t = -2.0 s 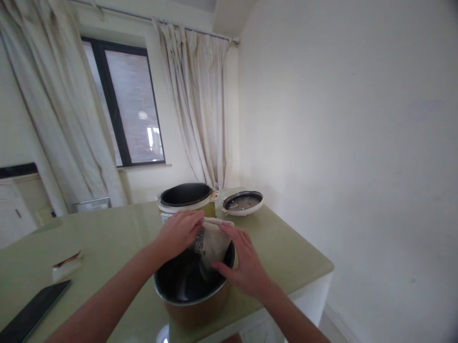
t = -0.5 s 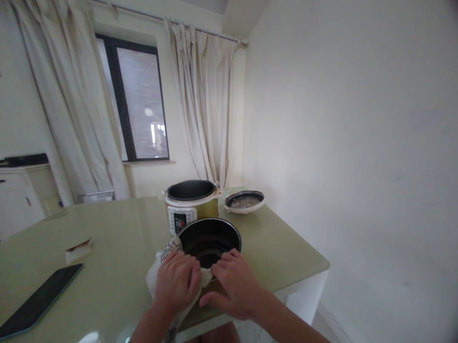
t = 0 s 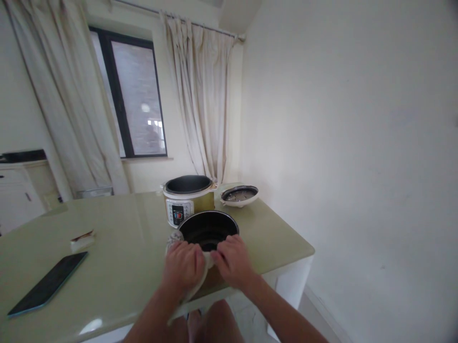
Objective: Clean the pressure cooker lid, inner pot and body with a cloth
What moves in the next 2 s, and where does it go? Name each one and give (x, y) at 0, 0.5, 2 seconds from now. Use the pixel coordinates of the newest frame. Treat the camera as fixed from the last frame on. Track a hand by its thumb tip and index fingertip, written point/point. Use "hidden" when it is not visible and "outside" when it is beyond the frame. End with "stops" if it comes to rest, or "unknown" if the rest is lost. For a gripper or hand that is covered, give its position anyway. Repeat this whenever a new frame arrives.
patterned beige cloth: (188, 267) (172, 274) (171, 265)
copper-colored inner pot with black lining: (207, 246) (197, 247) (195, 251)
left hand: (198, 249)/(199, 259) (196, 248)/(195, 258) (177, 244)/(178, 256)
right hand: (214, 249)/(220, 259) (199, 251)/(210, 258) (207, 236)/(218, 251)

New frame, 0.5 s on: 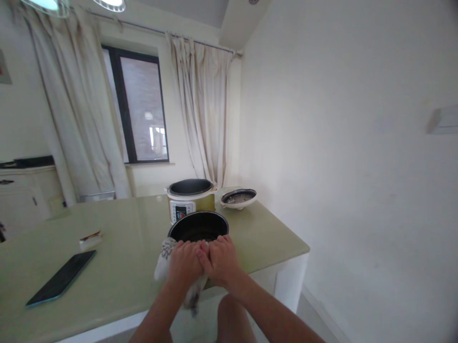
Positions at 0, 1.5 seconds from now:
left hand: (198, 244)/(197, 254) (180, 240)/(182, 251)
right hand: (201, 247)/(211, 254) (208, 233)/(218, 248)

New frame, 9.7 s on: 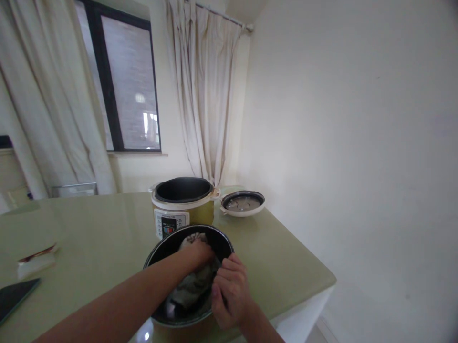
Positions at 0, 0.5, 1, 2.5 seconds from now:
patterned beige cloth: (192, 281) (186, 269) (176, 250) (219, 215)
copper-colored inner pot with black lining: (190, 281) (186, 290) (186, 302) (189, 300)
right hand: (211, 287)/(219, 297) (213, 282)/(222, 293) (211, 265)/(215, 277) (257, 188)/(242, 176)

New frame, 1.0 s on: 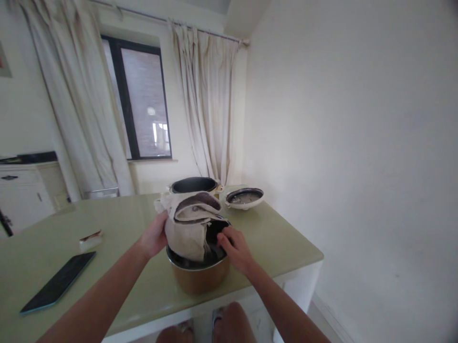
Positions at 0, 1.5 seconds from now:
patterned beige cloth: (191, 225) (221, 199)
left hand: (180, 206)/(187, 204) (197, 200)/(201, 197)
right hand: (217, 235)/(220, 245) (249, 179)/(238, 170)

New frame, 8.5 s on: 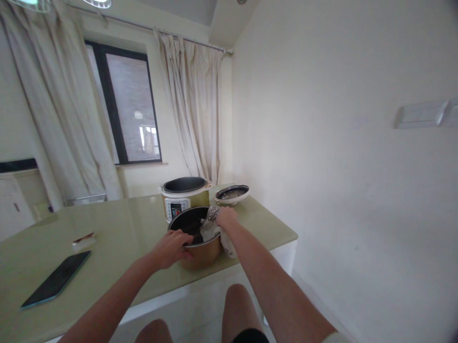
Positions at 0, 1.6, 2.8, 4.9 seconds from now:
patterned beige cloth: (215, 230) (213, 229) (213, 227) (205, 253)
left hand: (189, 258)/(191, 249) (190, 258)/(191, 249) (208, 257)/(205, 254) (204, 271)/(193, 263)
right hand: (219, 221)/(220, 215) (219, 217)/(218, 216) (218, 221)/(220, 213) (189, 253)/(191, 252)

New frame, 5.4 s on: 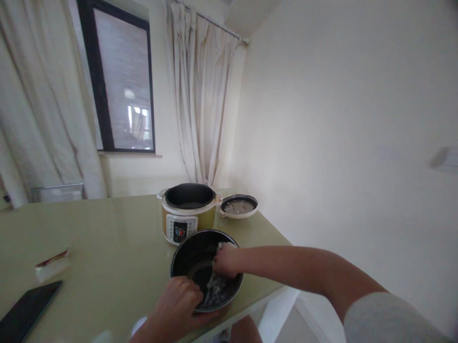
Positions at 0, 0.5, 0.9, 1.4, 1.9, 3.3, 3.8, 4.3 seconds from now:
patterned beige cloth: (217, 284) (198, 254) (224, 269) (230, 252) (236, 248) (222, 251) (219, 250) (226, 249)
copper-colored inner pot with black lining: (207, 272) (205, 278) (207, 276) (205, 267) (205, 268) (209, 267) (203, 270) (214, 258)
left hand: (213, 311)/(196, 307) (206, 321)/(190, 311) (195, 319)/(186, 307) (219, 283)/(211, 271) unknown
right hand: (223, 273)/(224, 273) (207, 248)/(201, 254) (235, 278)/(231, 261) (238, 267)/(234, 227) (239, 231)/(243, 229) (225, 245)/(221, 230) (227, 243)/(223, 234) (232, 240)/(230, 235)

